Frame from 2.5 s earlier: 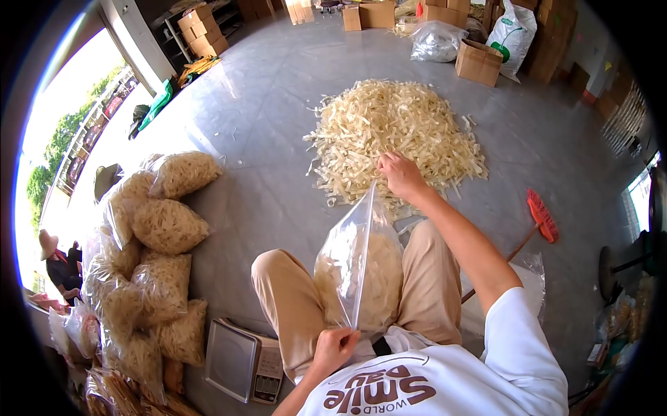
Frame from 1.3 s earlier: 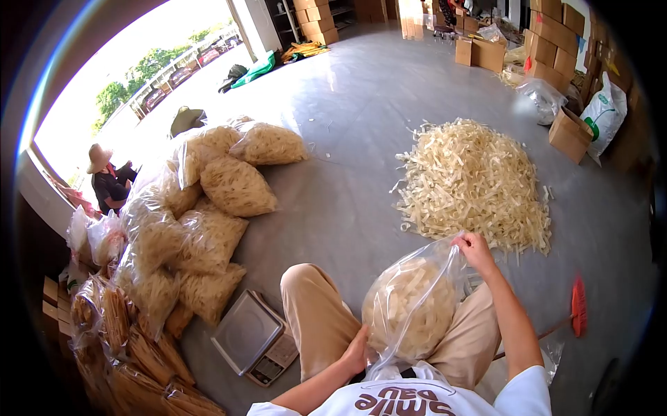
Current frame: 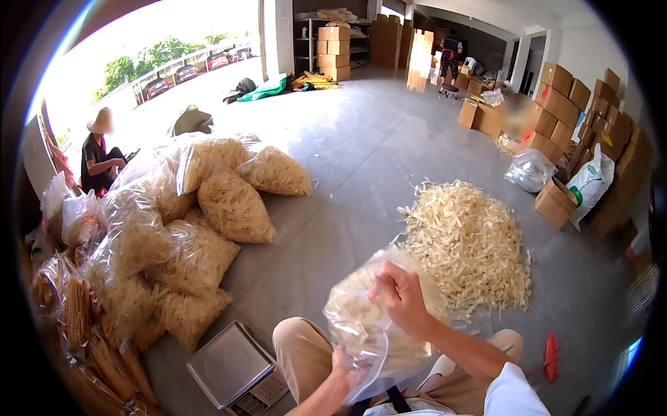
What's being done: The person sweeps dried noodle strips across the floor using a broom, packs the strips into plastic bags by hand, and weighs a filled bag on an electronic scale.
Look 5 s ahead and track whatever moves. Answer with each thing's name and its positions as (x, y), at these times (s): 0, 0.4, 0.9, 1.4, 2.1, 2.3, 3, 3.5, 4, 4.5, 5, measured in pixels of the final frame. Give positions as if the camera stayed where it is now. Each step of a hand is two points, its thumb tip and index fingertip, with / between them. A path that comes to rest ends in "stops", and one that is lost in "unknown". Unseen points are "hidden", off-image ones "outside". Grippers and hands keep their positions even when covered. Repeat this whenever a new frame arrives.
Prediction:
clear plastic bag filled with noodle strips: (377, 317) (325, 138) (337, 141) stops
red broom with wooden handle: (542, 368) (542, 368) (542, 368) (542, 368) (528, 379) (529, 382) (525, 391) stops
left hand: (342, 338)/(361, 339) (275, 190)/(291, 188) (323, 271)/(325, 276) (378, 288)/(376, 309) (421, 279)/(419, 300) (422, 278)/(420, 298) (427, 278)/(424, 299) (414, 277)/(411, 297) (409, 276)/(408, 297) (408, 277)/(407, 298) (393, 277)/(394, 296)
right hand: (381, 270)/(382, 286) (326, 259)/(316, 220) (461, 359)/(457, 348) (510, 390)/(510, 387) (448, 399)/(450, 398) (447, 411)/(449, 410) (448, 396)/(464, 384) (452, 402)/(462, 394) (472, 400)/(476, 393) (466, 395)/(471, 391) (466, 389)/(469, 386)

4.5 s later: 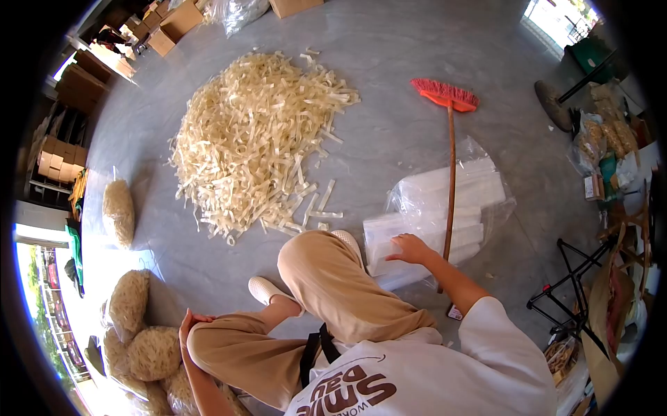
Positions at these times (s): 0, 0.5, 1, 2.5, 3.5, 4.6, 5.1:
left hand: (187, 308)/(204, 321) (187, 315)/(202, 327) (188, 313)/(204, 325) (188, 312)/(201, 325) (189, 315)/(205, 328) (192, 308)/(208, 320) (215, 293)/(215, 286)
right hand: (391, 252)/(393, 241) (393, 232)/(392, 226) (401, 226)/(400, 224) (391, 267)/(389, 257) (385, 266)/(386, 267) (467, 234)/(461, 236) (466, 220)/(459, 222)

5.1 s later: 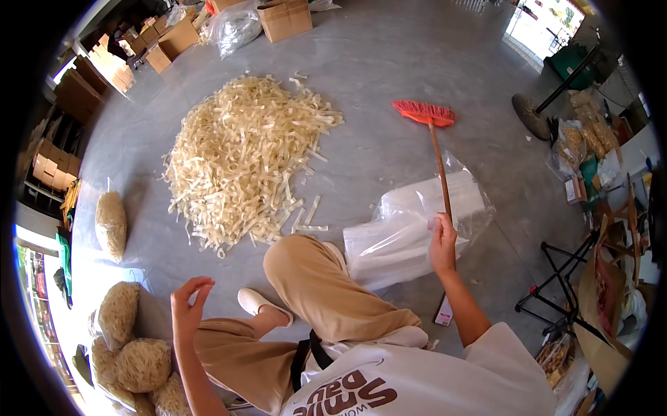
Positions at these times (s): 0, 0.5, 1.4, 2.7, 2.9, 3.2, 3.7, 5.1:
empty clear plastic zip bag: (398, 245) (398, 246) (393, 251) (163, 283) (160, 288) (204, 317) (202, 317) (212, 296)
left hand: (208, 288)/(209, 281) (398, 264)/(403, 212) (366, 279)/(372, 275) (126, 308)/(107, 294) (159, 326)/(115, 350) (237, 329)/(238, 322) (240, 331)/(250, 327) (137, 332)/(140, 333)
right hand: (440, 219)/(433, 222) (420, 248)/(416, 244) (396, 271)/(395, 263) (259, 278)/(238, 270) (228, 291)/(214, 287) (238, 333)/(234, 328) (247, 332)/(251, 328) (347, 220)/(345, 211)

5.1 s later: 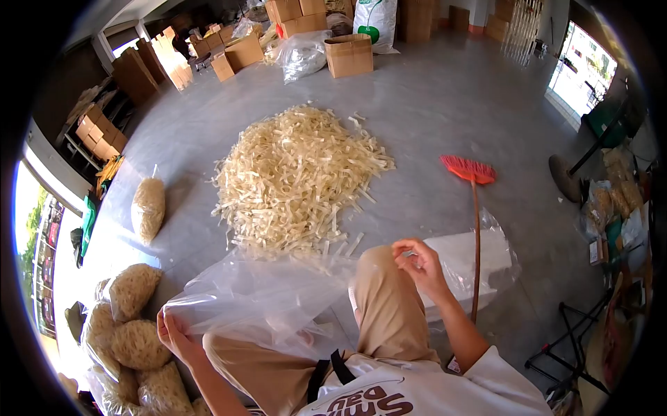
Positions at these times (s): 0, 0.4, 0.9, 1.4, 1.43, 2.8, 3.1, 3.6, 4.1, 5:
red broom with wooden handle: (477, 250) (477, 245) (475, 242) (477, 214) (479, 205) (372, 248) (365, 226) (378, 239) (404, 243) (452, 248)
empty clear plastic zip bag: (261, 296) (224, 292) (223, 290) (221, 291) (221, 291) (214, 294) (212, 295) (209, 297) (214, 294) (215, 292)
left hand: (166, 310)/(169, 312) (185, 322)/(192, 322) (192, 320)/(197, 317) (193, 317)/(199, 316) (193, 317)/(199, 316) (195, 319)/(200, 319) stops
right hand: (400, 253)/(399, 246) (469, 302)/(481, 296) (467, 281)/(470, 285) (467, 276)/(467, 284) (467, 276)/(467, 284) (392, 261)/(397, 258) (367, 231)/(372, 223) (409, 265)/(411, 260) (427, 274)/(427, 272) (455, 272)/(455, 269)

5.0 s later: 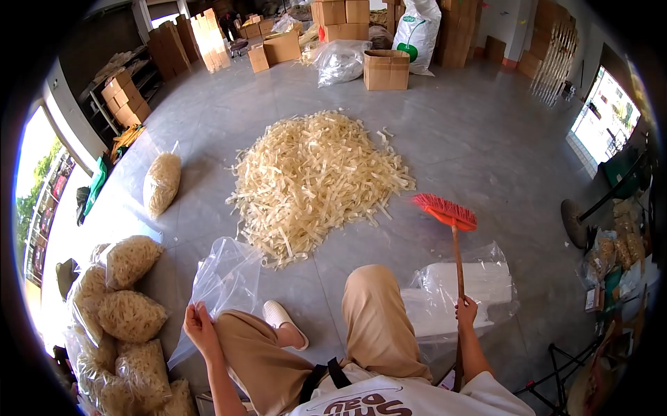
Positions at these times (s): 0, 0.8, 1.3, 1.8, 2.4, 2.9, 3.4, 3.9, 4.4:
red broom with wooden handle: (460, 276) (468, 287) (467, 261) (437, 224) (397, 234) (442, 244) (428, 264) (413, 249) (437, 236)
right hand: (458, 299)/(459, 296) (453, 321)/(457, 317) (459, 275)/(461, 277) (431, 228)/(433, 230) (410, 265)/(411, 245) (440, 267)/(447, 251) (430, 291)/(436, 274) (425, 294)/(432, 273) (437, 259)/(437, 255)

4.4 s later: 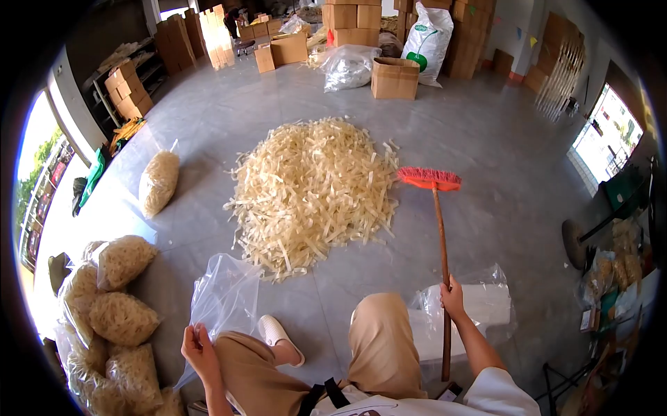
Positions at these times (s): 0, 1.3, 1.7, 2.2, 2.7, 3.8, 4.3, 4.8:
red broom with wooden handle: (444, 262) (376, 271) (392, 265) (463, 269) (480, 275) (484, 301) stops
empty clear plastic zip bag: (224, 297) (227, 295) (225, 302) (226, 304) (231, 299) (302, 286) (311, 299) (328, 307)
left hand: (201, 328)/(203, 335) (212, 322)/(210, 326) (211, 327)/(210, 330) (209, 327)/(208, 331) (211, 326)/(209, 328) (270, 311)/(294, 302) (248, 303)/(238, 289) (261, 305)/(259, 291)
right hand: (441, 284)/(441, 280) (425, 350)/(426, 328) (436, 350)/(437, 329) (454, 321)/(463, 305) (452, 319)/(458, 310) (335, 341)/(323, 323) (354, 356)/(344, 345) (405, 332)/(397, 326)

